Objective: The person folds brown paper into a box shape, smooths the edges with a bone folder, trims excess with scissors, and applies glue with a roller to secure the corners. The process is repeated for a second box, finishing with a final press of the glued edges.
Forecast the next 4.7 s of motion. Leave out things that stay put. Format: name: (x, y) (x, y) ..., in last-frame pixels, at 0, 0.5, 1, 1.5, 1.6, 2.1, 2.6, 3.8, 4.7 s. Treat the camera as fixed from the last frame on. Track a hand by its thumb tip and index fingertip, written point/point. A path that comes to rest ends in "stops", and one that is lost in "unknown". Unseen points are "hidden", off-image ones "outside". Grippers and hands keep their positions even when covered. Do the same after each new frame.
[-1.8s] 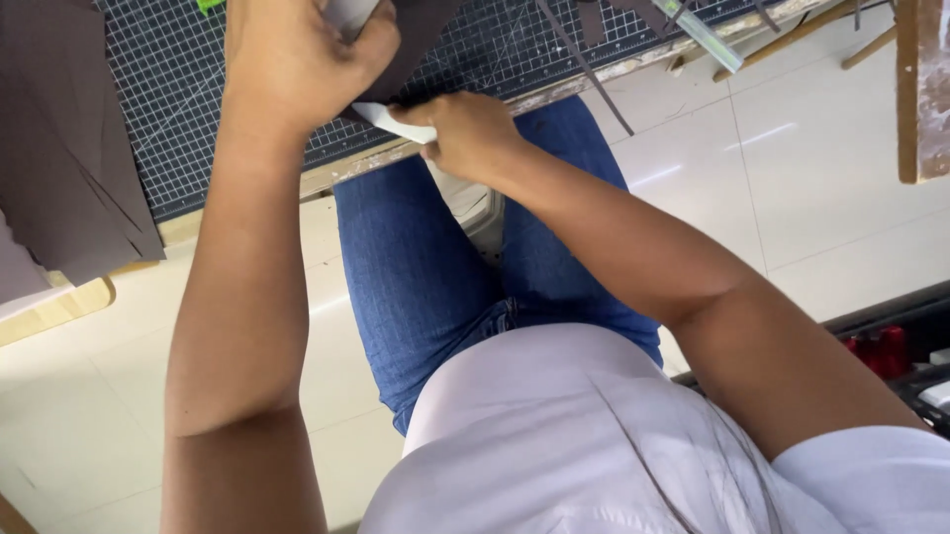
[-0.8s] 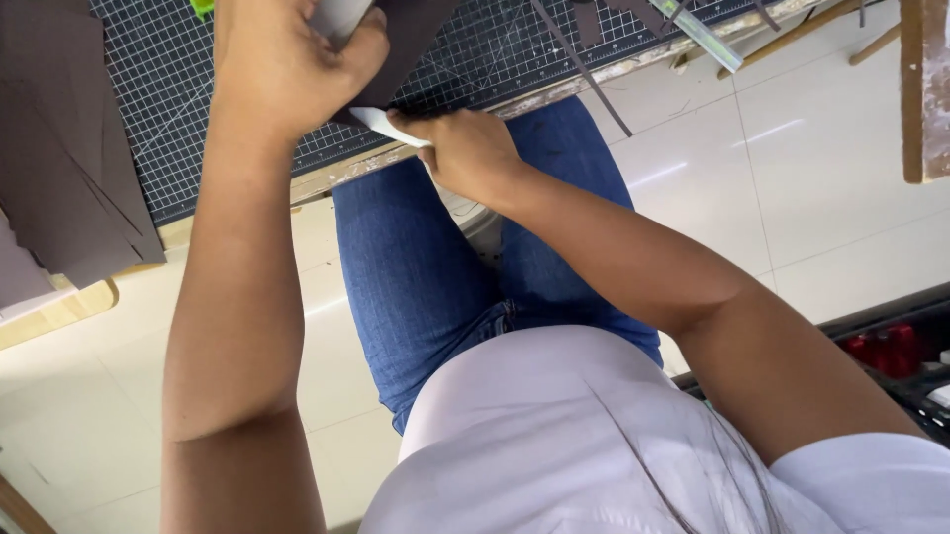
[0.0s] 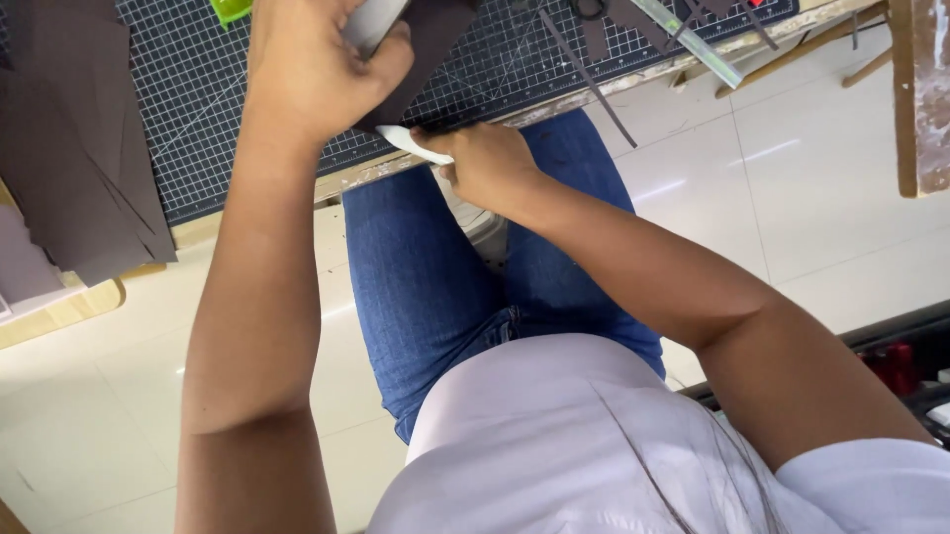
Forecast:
brown paper-covered box: (416, 37) (422, 50) (415, 52) (396, 66) (396, 68) (360, 40) (345, 71) (356, 68) (402, 114)
white bone folder: (439, 157) (431, 160) (438, 151) (503, 67) (483, 86) (489, 85) (477, 125) (457, 114) (510, 22)
left hand: (395, 33)/(347, 38) (396, 32)/(354, 29) (401, 30)/(365, 25) (402, 31)/(363, 18) (397, 33)/(366, 19) outside (359, 97)/(359, 48) (384, 117)/(396, 89) (454, 114)/(450, 54)
right hand: (444, 166)/(412, 135) (437, 166)/(405, 133) (455, 158)/(428, 122) (502, 95)/(494, 53) (485, 108)/(481, 62) (498, 107)/(480, 59) (500, 131)/(466, 118) (478, 127)/(455, 109) (513, 43)/(504, 11)

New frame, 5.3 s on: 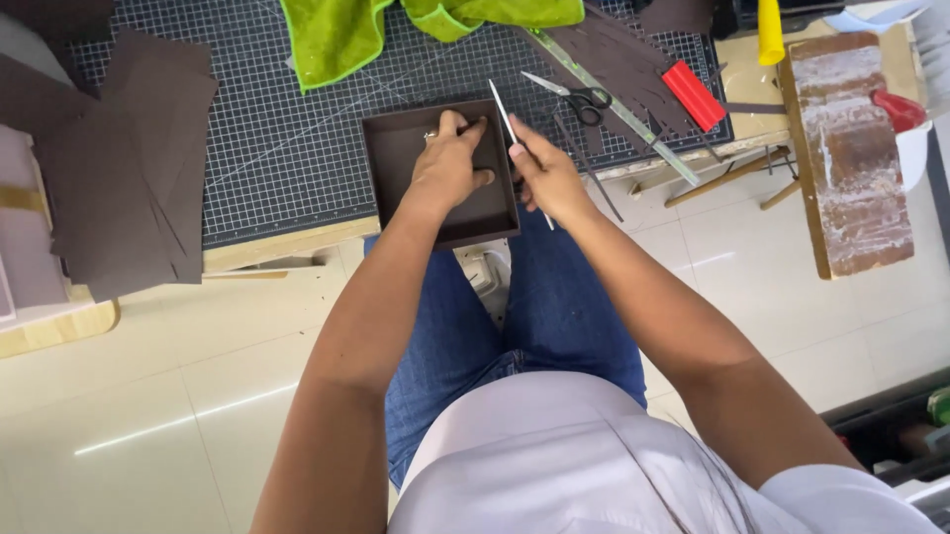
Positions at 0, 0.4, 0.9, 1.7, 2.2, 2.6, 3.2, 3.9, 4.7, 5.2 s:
brown paper-covered box: (439, 175) (440, 179) (438, 149) (431, 138) (446, 101) (467, 146) (462, 151) (467, 148) (464, 177) (448, 290)
white bone folder: (518, 148) (530, 142) (561, 119) (567, 164) (589, 160) (510, 143) (473, 85) (467, 124) (657, 90) (657, 90)
black-handled scissors: (572, 95) (572, 95) (572, 95) (572, 95) (572, 95) (572, 95) (572, 95) (572, 95) (573, 105) (544, 176)
left hand: (486, 181)/(480, 129) (487, 181)/(480, 129) (477, 140)/(452, 96) (503, 182)/(493, 165) (450, 160)/(463, 164) (394, 144)/(380, 121) (400, 136)/(399, 132) (400, 137)/(398, 134) (455, 101)/(446, 102) (467, 209)/(467, 203)
right hand: (522, 145)/(517, 125) (525, 148)/(520, 128) (561, 140)/(560, 114) (568, 176)/(574, 144) (585, 169)/(593, 137) (512, 159)/(507, 127) (466, 94)/(444, 64) (488, 139)/(470, 118) (583, 123)/(595, 111) (560, 195)/(570, 173)

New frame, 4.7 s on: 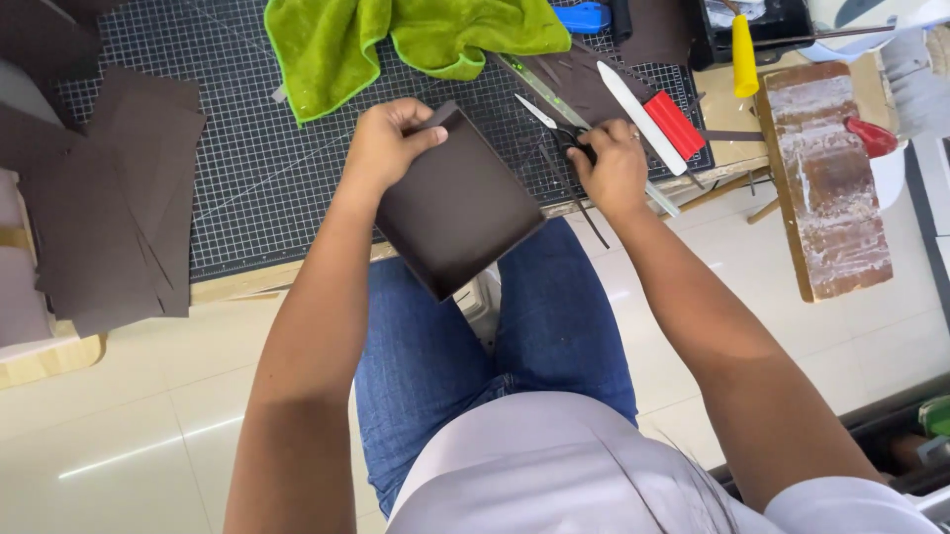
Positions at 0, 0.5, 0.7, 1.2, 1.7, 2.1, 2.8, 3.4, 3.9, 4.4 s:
brown paper-covered box: (453, 203) (437, 318) (441, 341) (440, 349) (440, 346) (428, 293) (417, 186) (418, 211) (428, 214) (432, 208)
black-handled scissors: (560, 131) (531, 204) (516, 251) (512, 258) (511, 256) (556, 222) (449, 256) (540, 245) (521, 227) (521, 222)
left hand: (443, 132)/(433, 133) (454, 241)/(454, 235) (462, 261)/(463, 256) (468, 261)/(473, 264) (468, 260)/(474, 262) (428, 204)/(429, 205) (323, 208)/(320, 161) (466, 214)/(471, 213) (476, 208)/(483, 210) (482, 205)/(488, 204)
right hand: (570, 149)/(582, 137) (547, 222)/(557, 202) (536, 285)/(542, 248) (534, 291)/(539, 255) (535, 285)/(539, 259) (525, 254)/(543, 232) (459, 268)/(475, 239) (526, 281)/(557, 257) (515, 265)/(554, 235) (518, 251)/(549, 239)

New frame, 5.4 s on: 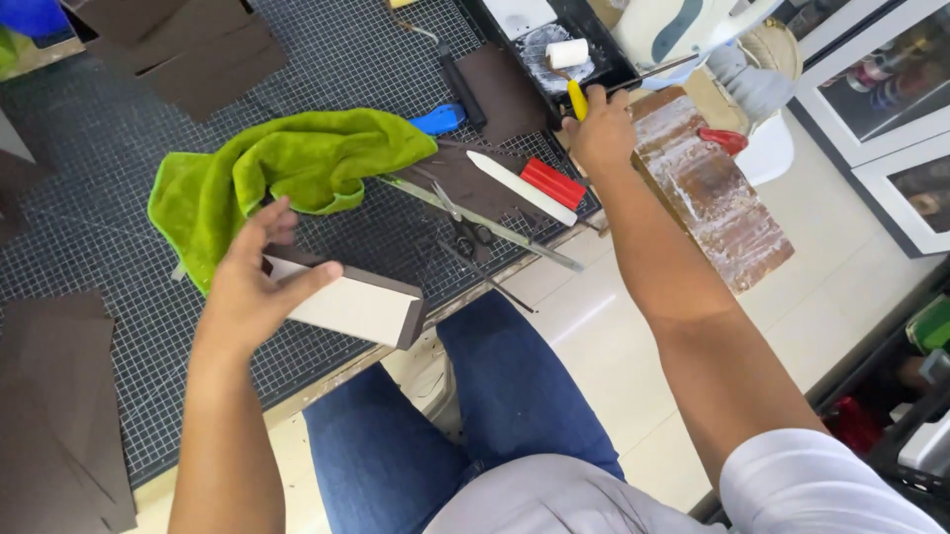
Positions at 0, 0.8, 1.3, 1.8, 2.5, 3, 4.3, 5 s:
brown paper-covered box: (341, 297) (351, 277) (346, 288) (352, 299) (353, 299) (354, 300) (348, 302) (361, 300)
glue roller with yellow handle: (574, 89) (558, 32) (408, 240) (327, 294) (280, 305) (260, 297) (389, 336) (410, 338)
left hand: (333, 274)/(289, 203) (315, 273)/(310, 214) (317, 277)/(290, 207) (319, 280)/(284, 206) (315, 283)/(252, 206) (312, 284)/(239, 210) (318, 296)/(300, 188) (350, 302)/(364, 203)
right hand: (566, 119)/(591, 98) (560, 47)/(561, 28) (492, 251)/(463, 231) (435, 286)/(404, 267) (402, 274)/(369, 247) (384, 263)/(356, 236) (492, 310)/(459, 284) (502, 311)/(471, 286)

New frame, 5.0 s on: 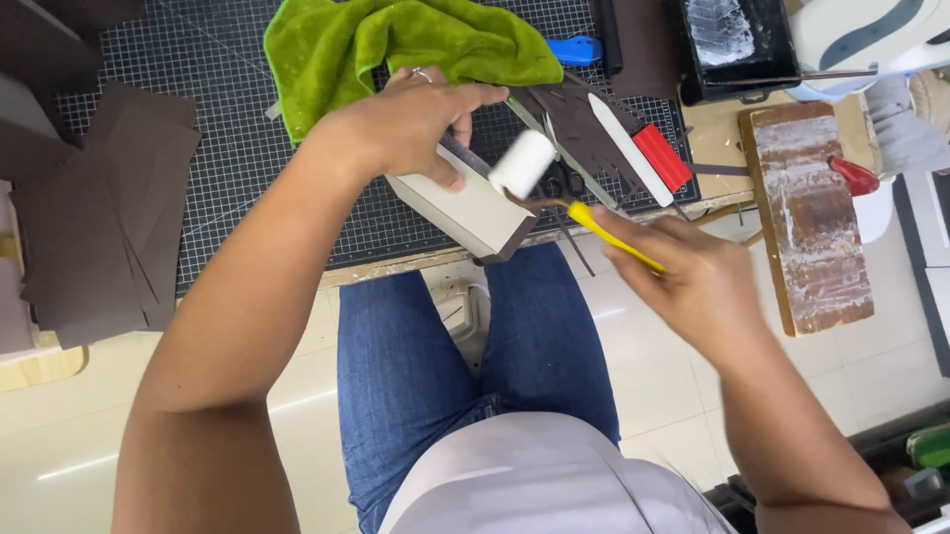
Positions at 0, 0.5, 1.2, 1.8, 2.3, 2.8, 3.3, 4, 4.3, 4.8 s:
brown paper-covered box: (463, 193) (463, 195) (468, 193) (466, 193) (467, 194) (461, 203) (442, 235) (448, 200) (456, 192) (461, 188)
white bone folder: (631, 150) (631, 150) (631, 150) (631, 150) (631, 150) (631, 150) (631, 150) (621, 146) (620, 129) (460, 165)
glue roller with yellow handle: (583, 215) (606, 223) (620, 227) (621, 230) (625, 234) (739, 71) (731, 74) stops
left hand: (453, 191)/(504, 95) (455, 192)/(505, 93) (453, 191)/(504, 92) (451, 190)/(502, 95) (452, 189)/(502, 97) (443, 198)/(490, 117) (418, 240)/(464, 157) (403, 199)/(348, 155) (398, 203)/(356, 153) (409, 201)/(368, 162)
right hand: (614, 249)/(600, 210) (632, 253)/(615, 215) (651, 262)/(637, 221) (654, 267)/(643, 227) (657, 266)/(651, 222) (735, 89)/(758, 58) (462, 205)/(465, 168) (605, 148)/(623, 139) (625, 131)/(632, 132) (443, 166)/(434, 155)

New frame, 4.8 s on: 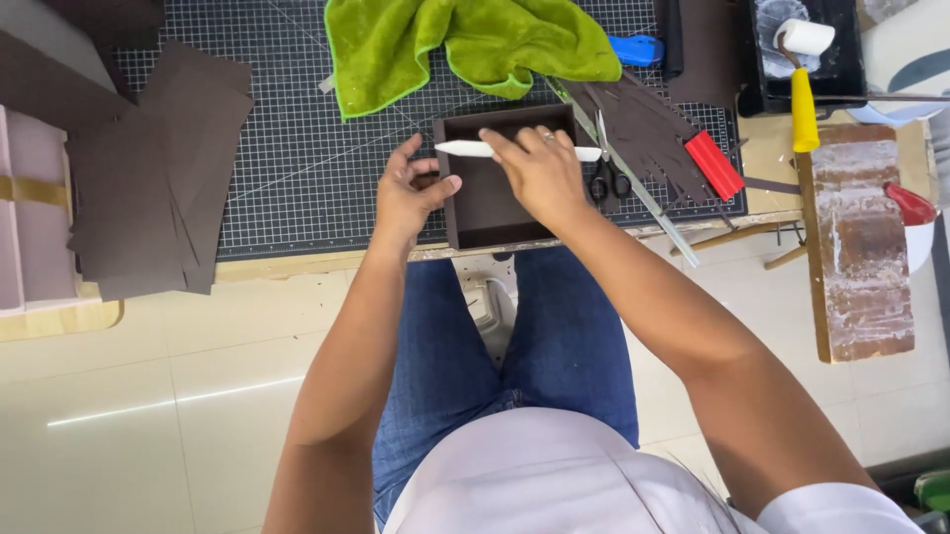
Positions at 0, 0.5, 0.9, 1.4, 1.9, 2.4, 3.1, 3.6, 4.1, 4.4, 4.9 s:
brown paper-covered box: (508, 175) (508, 174) (511, 171) (515, 178) (494, 218) (495, 216) (491, 217) stops
white bone folder: (517, 151) (518, 180) (517, 204) (548, 106) (655, 153) (663, 165) stops
left hand: (456, 183)/(417, 141) (453, 178)/(419, 141) (457, 176)/(421, 140) (468, 182)/(430, 127) (480, 165)/(495, 98) (520, 149)/(509, 161) (501, 156)/(495, 159) (483, 149)/(475, 154) (470, 148)/(467, 143) (460, 147)/(454, 147) (460, 151)/(448, 141)
right hand: (497, 151)/(489, 138) (504, 184)/(489, 172) (496, 219)/(485, 213) (535, 103)/(537, 68) (638, 145)/(647, 122) (552, 174)/(559, 163) (545, 155)/(531, 154) (543, 157)/(545, 159) (545, 164)/(552, 163) stops

